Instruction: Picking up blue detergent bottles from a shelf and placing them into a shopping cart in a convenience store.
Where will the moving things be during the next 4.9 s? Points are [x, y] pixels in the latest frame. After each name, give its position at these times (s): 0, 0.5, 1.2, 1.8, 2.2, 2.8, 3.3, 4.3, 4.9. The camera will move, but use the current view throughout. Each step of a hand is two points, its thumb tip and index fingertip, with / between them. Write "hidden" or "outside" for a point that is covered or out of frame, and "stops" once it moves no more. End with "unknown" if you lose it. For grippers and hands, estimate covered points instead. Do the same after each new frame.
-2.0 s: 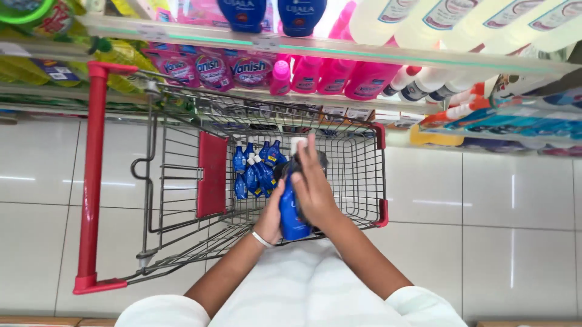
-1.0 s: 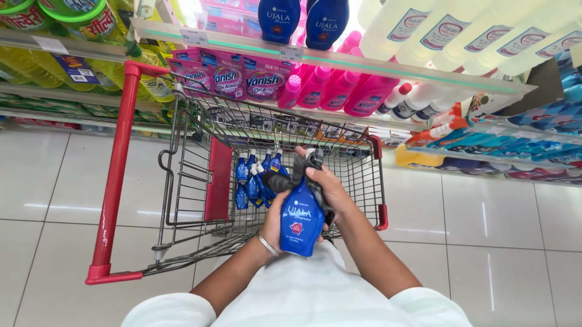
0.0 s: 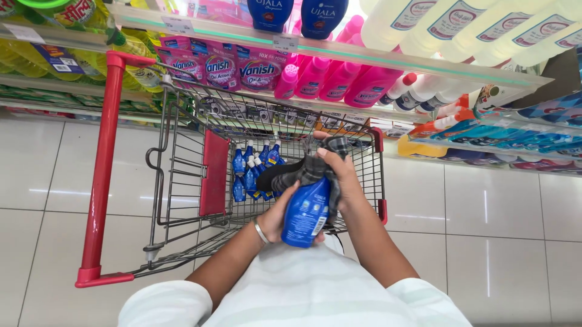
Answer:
large blue Ujala bottle: [309, 207] [293, 166] [291, 170] [297, 161] [309, 204] [299, 173] [287, 155] [262, 44] [264, 25]
dark plaid cloth: [302, 171] [310, 190] [295, 193] [286, 193] [311, 160] [311, 199] [272, 225] hidden hidden
large blue Ujala bottle: [270, 13] [270, 13] [270, 13] [270, 13] [270, 13] [270, 13] [270, 13] [270, 13] outside
left hand: [295, 179]/[326, 197] [290, 173]/[287, 163] [286, 174]/[288, 159] [276, 168]/[299, 161] [299, 183]/[314, 176] [305, 186]/[293, 175] [286, 165]/[278, 144] [248, 49]/[237, 17] [249, 28]/[243, 4]
right hand: [322, 153]/[319, 134] [296, 195]/[315, 169] [291, 207]/[298, 168] [288, 195]/[293, 165] [333, 148]/[357, 124] [317, 165]/[309, 161] [291, 191]/[307, 153] [263, 71]/[287, 45] [266, 54]/[288, 27]

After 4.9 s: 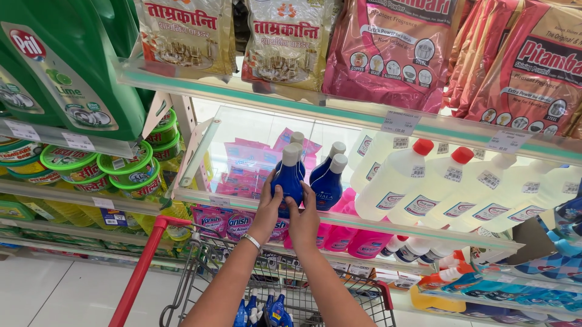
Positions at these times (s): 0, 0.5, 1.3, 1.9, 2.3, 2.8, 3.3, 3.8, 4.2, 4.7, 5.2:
left hand: [278, 184]/[275, 169] [280, 179]/[277, 166] [269, 181]/[272, 171] [276, 149]/[272, 148] [286, 150]/[276, 143] [288, 154]/[282, 145] [285, 165]/[281, 140] [277, 172]/[281, 151] [268, 168]/[272, 152] [279, 241]/[274, 230] outside/[266, 315]
right hand: [288, 198]/[303, 182] [289, 192]/[302, 178] [284, 208]/[305, 190] [292, 216]/[297, 202] [352, 177]/[349, 171] [342, 167]/[343, 160] [325, 170]/[340, 161] [324, 173]/[339, 162] [323, 177]/[343, 162] [335, 223]/[335, 211] outside/[298, 323]

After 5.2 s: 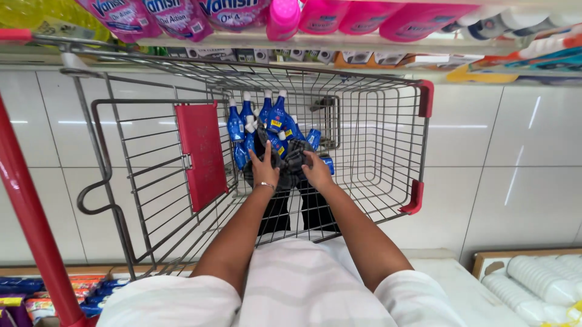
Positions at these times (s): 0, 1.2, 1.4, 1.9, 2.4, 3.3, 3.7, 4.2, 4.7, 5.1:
dark plaid cloth: [289, 163] [362, 150] [342, 143] [339, 147] [335, 160] [341, 176] [339, 164] [321, 183] [295, 188] [301, 195]
large blue Ujala bottle: [324, 165] [324, 165] [305, 167] [303, 166] [298, 173] [323, 253] [337, 249] [333, 219] [317, 244] [296, 274]
left hand: [278, 168]/[268, 143] [287, 176]/[287, 167] [283, 183]/[282, 172] [288, 188]/[282, 181] [285, 174]/[285, 190] [316, 235]/[314, 233] [323, 226]/[326, 231] [309, 197]/[307, 177] [300, 188]/[317, 199] [287, 177]/[282, 171]
right hand: [302, 164]/[305, 150] [366, 147]/[381, 137] [340, 152]/[359, 136] [338, 151]/[337, 160] [350, 164]/[339, 160] [369, 154]/[352, 156] [377, 154]/[362, 156] [334, 178]/[348, 155] [351, 162]/[323, 164] [310, 190]/[301, 179]

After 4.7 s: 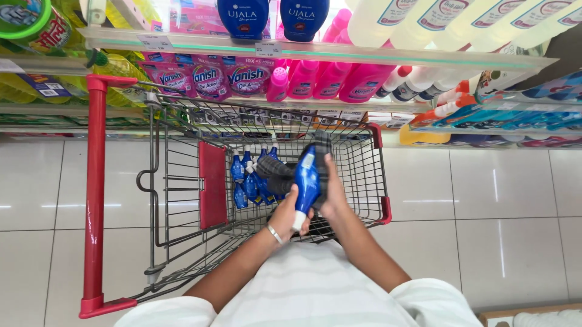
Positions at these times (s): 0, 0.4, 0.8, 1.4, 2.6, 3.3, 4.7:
dark plaid cloth: [289, 171] [294, 174] [291, 203] [321, 189] [302, 179] [303, 185] [293, 186]
large blue Ujala bottle: [307, 182] [297, 199] [289, 198] [281, 196] [287, 219] [283, 174] [312, 40]
left hand: [294, 186]/[309, 197] [283, 177]/[278, 180] [278, 186]/[276, 186] [277, 186]/[273, 186] [285, 207]/[295, 207] [271, 177]/[280, 170] [312, 61]/[302, 24]
right hand: [328, 156]/[309, 165] [301, 177]/[294, 177] [300, 206]/[296, 202] [308, 212]/[308, 192] [308, 191]/[311, 184] [282, 203]/[277, 185] [302, 73]/[313, 32]

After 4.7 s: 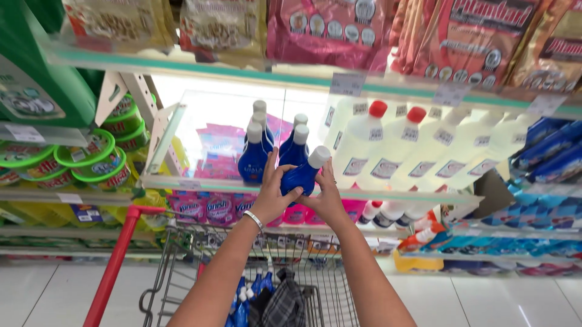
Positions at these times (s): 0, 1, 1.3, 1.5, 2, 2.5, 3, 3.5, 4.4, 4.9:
large blue Ujala bottle: [254, 159] [254, 159] [254, 159] [254, 159] [254, 159] [254, 159] [260, 156] [268, 158] [258, 168] [258, 168]
large blue Ujala bottle: [301, 177] [302, 157] [304, 162] [305, 161] [302, 156] [300, 156] [299, 159] [299, 159] [273, 167] [273, 167]
large blue Ujala bottle: [294, 154] [297, 139] [298, 139] [299, 139] [301, 137] [300, 133] [300, 133] [301, 135] hidden hidden
large blue Ujala bottle: [296, 134] [296, 134] [298, 117] [299, 117] [302, 119] [300, 118] [300, 118] [302, 119] hidden hidden
left hand: [301, 190]/[295, 168] [312, 162]/[289, 123] [315, 165]/[288, 124] [317, 165]/[287, 126] [315, 161]/[287, 133] [276, 185]/[260, 167] [238, 131]/[242, 124] [257, 137]/[259, 128] [274, 211]/[267, 205] [265, 278]/[264, 274]
right hand: [295, 197]/[302, 172] [294, 179]/[303, 150] [295, 181]/[305, 148] [292, 182]/[312, 150] [288, 180]/[313, 140] [296, 183]/[323, 156] [325, 148]/[325, 135] [320, 144]/[312, 135] [284, 206]/[297, 187] [276, 273]/[277, 265]

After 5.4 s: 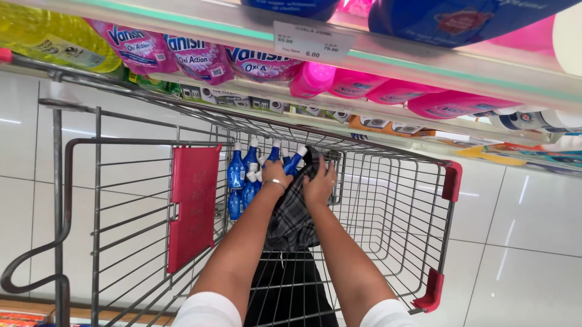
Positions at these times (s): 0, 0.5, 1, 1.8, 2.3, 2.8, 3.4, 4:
dark plaid cloth: [293, 209] [299, 216] outside outside outside outside [280, 311] [263, 305]
small blue Ujala bottle: [293, 163] [275, 191] [280, 242] [281, 252] [270, 271] [237, 273] [255, 266] outside
left hand: [291, 178]/[278, 165] [266, 183]/[273, 170] [263, 253]/[277, 226] [264, 256]/[275, 230] [260, 252]/[299, 242] [232, 255]/[272, 237] [265, 275]/[249, 236] outside
right hand: [306, 177]/[321, 159] [322, 194]/[311, 201] [285, 281]/[286, 254] [299, 266]/[279, 238] [267, 313]/[291, 259] outside/[264, 280] [293, 240]/[282, 229] [272, 247]/[270, 235]

